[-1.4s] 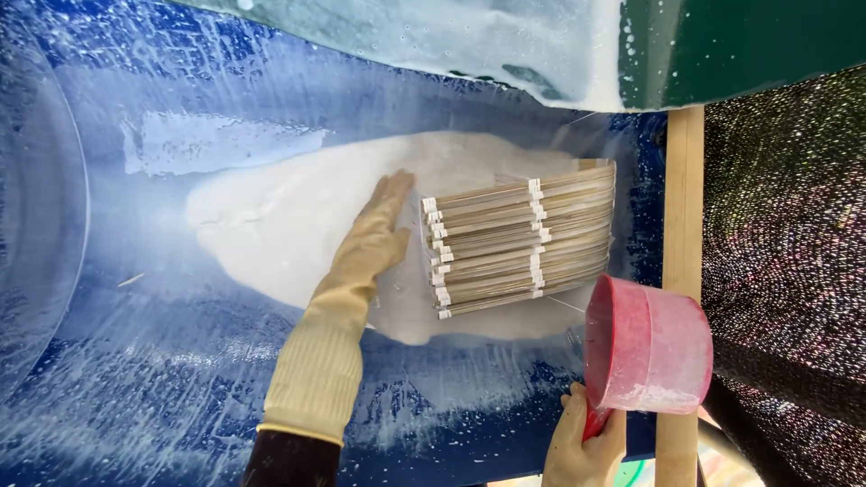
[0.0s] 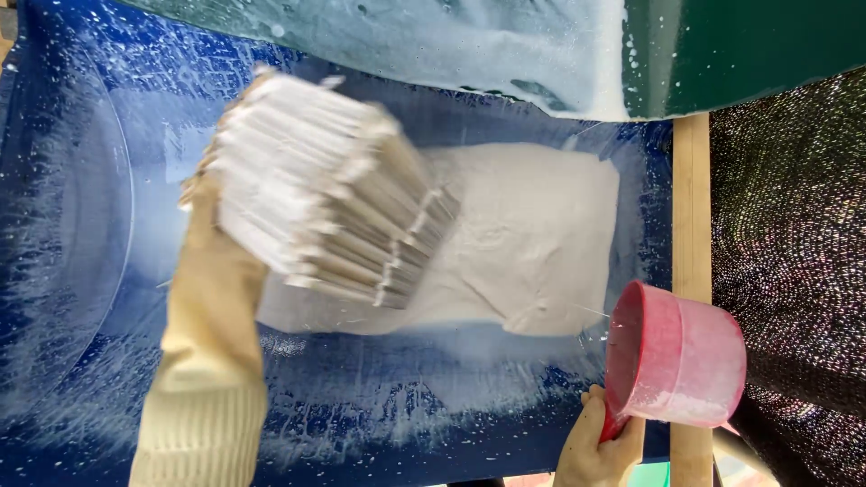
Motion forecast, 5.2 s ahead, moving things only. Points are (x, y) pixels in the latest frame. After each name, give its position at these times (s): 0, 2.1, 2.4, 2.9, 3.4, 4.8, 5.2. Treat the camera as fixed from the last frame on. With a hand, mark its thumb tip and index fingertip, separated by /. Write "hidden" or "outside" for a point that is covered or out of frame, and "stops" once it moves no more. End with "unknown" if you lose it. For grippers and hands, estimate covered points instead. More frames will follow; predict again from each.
red plastic scoop: (674, 357) hidden (587, 339) (572, 272) (496, 279) (503, 278) (443, 203)
bundle of U-shaped bamboo frames: (329, 193) (405, 254) (352, 255) (242, 266) (250, 268) (268, 266) (268, 271)
left hand: (272, 206)/(245, 170) (341, 321)/(350, 302) (267, 317)/(280, 288) (123, 299)/(95, 278) (54, 304)/(105, 272) (126, 301)/(130, 286) (173, 295)/(137, 280)

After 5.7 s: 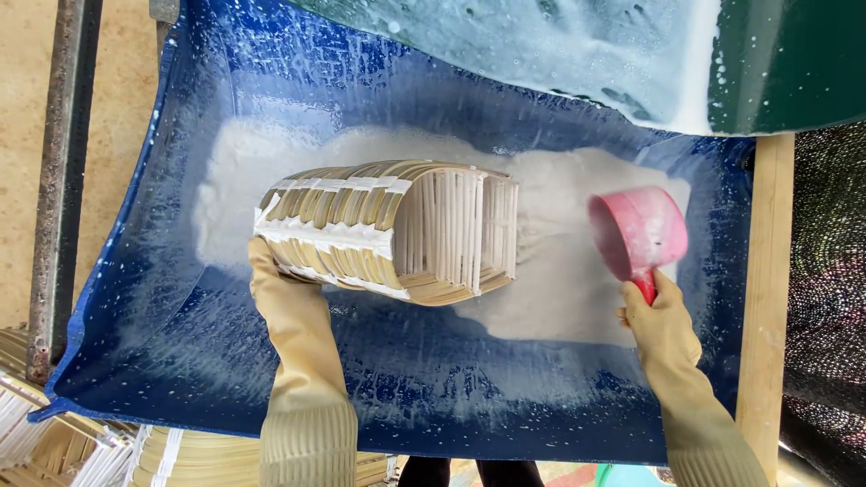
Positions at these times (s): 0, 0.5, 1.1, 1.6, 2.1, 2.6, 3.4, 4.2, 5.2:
red plastic scoop: (637, 231) (597, 268) (599, 165) (625, 289) (568, 200) (619, 211) (689, 254) (760, 199) (697, 215)
bundle of U-shaped bamboo frames: (388, 231) (393, 230) (397, 231) (391, 235) (390, 236) (401, 229) (504, 214) (528, 251) (488, 215)
left hand: (290, 236)/(279, 223) (264, 235)/(277, 218) (268, 238)/(289, 217) (264, 241)/(287, 224) (263, 241)/(287, 219) (304, 236)/(303, 218) (425, 273)/(443, 245) (472, 303)/(477, 289) (408, 261)/(420, 232)
right hand: (622, 287)/(640, 271) (632, 311)/(617, 316) (583, 266)/(606, 232) (619, 319)/(615, 324) (593, 279)/(576, 260) (614, 294)/(631, 262) (721, 321)/(690, 328) (862, 340)/(766, 326) (679, 280)/(710, 258)

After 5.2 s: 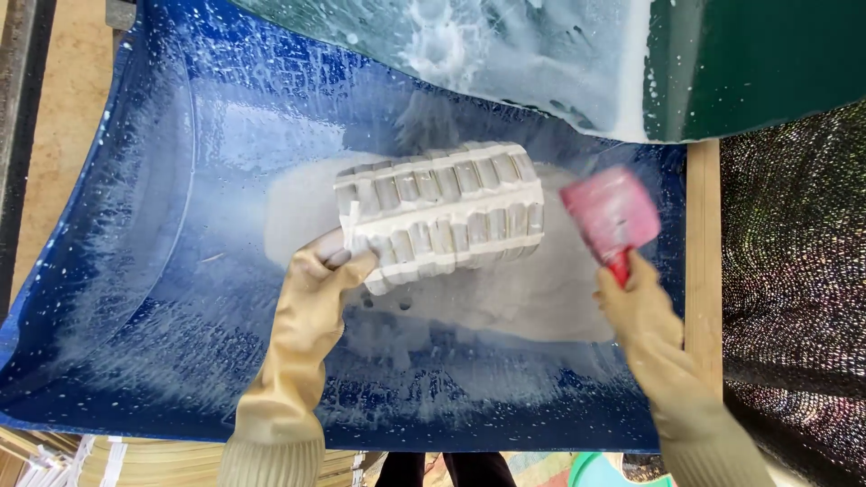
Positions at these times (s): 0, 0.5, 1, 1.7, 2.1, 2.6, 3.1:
red plastic scoop: (610, 214) (508, 262) (481, 240) stops
bundle of U-shaped bamboo frames: (440, 216) (377, 239) (343, 258) (393, 236) (396, 63) outside (434, 11)
left hand: (368, 261)/(378, 235) (301, 292)/(323, 266) (236, 301)/(248, 256) (124, 337)/(131, 302) (146, 335)/(151, 300) (129, 341)/(140, 307) (124, 342)/(134, 306)
right hand: (602, 272)/(625, 253) (462, 287)/(461, 255) (407, 305)/(425, 242) (448, 150)/(449, 166) (499, 34)/(499, 35) outside (460, 44)/(462, 19)

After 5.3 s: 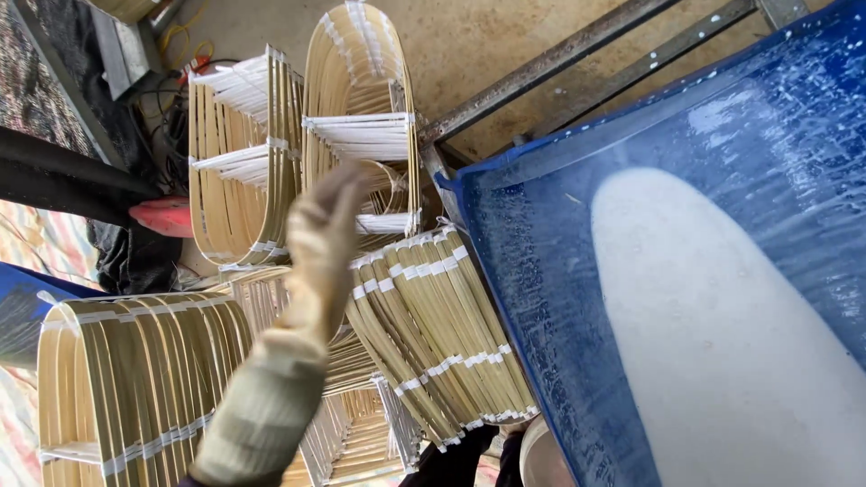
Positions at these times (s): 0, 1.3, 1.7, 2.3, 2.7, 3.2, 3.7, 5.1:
bundle of U-shaped bamboo frames: (142, 392) (142, 392) (308, 307) (538, 190) outside outside outside outside
left hand: (361, 180)/(358, 163) (178, 434)/(161, 443) unknown

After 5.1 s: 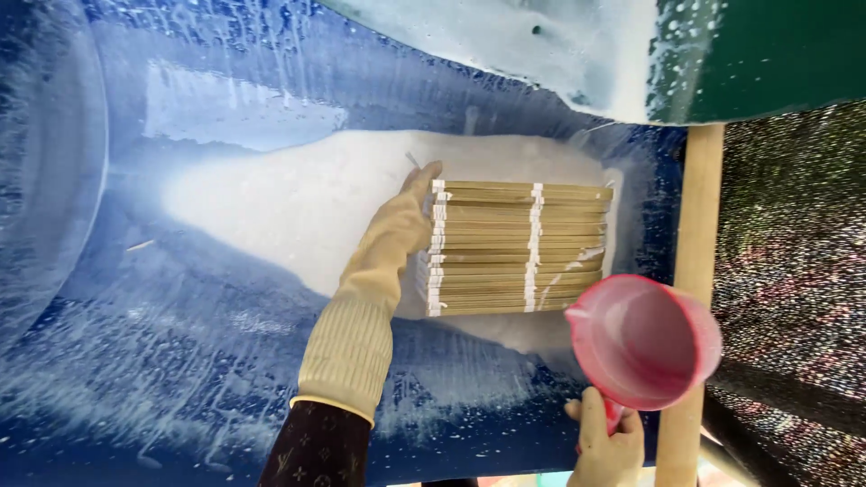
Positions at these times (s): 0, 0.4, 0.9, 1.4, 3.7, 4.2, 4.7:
red plastic scoop: (644, 342) (653, 346) (709, 382) (682, 366) (691, 360) (670, 345) (642, 335)
bundle of U-shaped bamboo frames: (521, 248) (514, 273) (503, 287) (424, 189) (488, 270) (449, 197) (289, 193)
left hand: (418, 223)/(429, 160) (423, 283)/(438, 226) (518, 344)/(512, 344) (331, 222)/(344, 230) (465, 329)/(468, 317) (385, 178)/(395, 176) (591, 381)/(580, 372)
right hand: (590, 394)/(599, 393) (588, 394)/(600, 392) (609, 402)/(616, 397) (607, 396)/(614, 390) (598, 386)/(611, 377) (594, 375)/(603, 363) (583, 366)/(597, 352)

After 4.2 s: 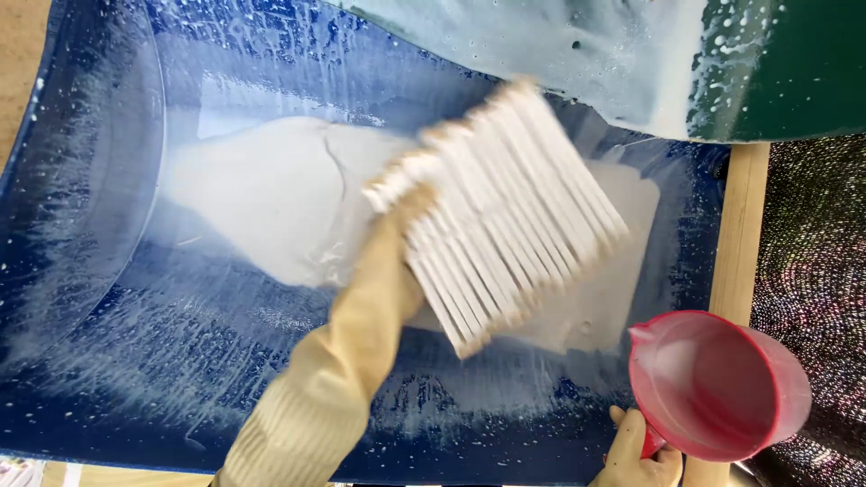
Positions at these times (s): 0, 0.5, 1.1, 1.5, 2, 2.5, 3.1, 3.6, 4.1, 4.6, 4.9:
red plastic scoop: (717, 386) (694, 370) (676, 368) (669, 361) (652, 350) (661, 362) (601, 326) (627, 278) (567, 245) (549, 191) (631, 248)
bundle of U-shaped bamboo frames: (494, 216) (328, 193) (322, 193) (342, 212) (548, 231) (513, 237) (360, 195) (341, 206) (345, 211) stops
left hand: (429, 192)/(438, 189) (625, 415)/(614, 404) (487, 186)/(471, 147) (483, 248)/(482, 230) (451, 244)/(453, 233) (457, 263)/(460, 245) (279, 232)/(277, 213) (170, 222)/(206, 184) (175, 224)/(202, 190) (165, 229)/(191, 188) (161, 231)/(187, 192)
right hand: (632, 414)/(643, 402) (621, 403)/(638, 389) (610, 406)/(617, 400) (606, 401)/(614, 394) (593, 396)/(603, 389) (601, 405)/(611, 398) (604, 390)/(590, 392) (595, 318)/(605, 317) (582, 316)/(569, 320) (553, 301)/(579, 268) (609, 307)/(631, 291)

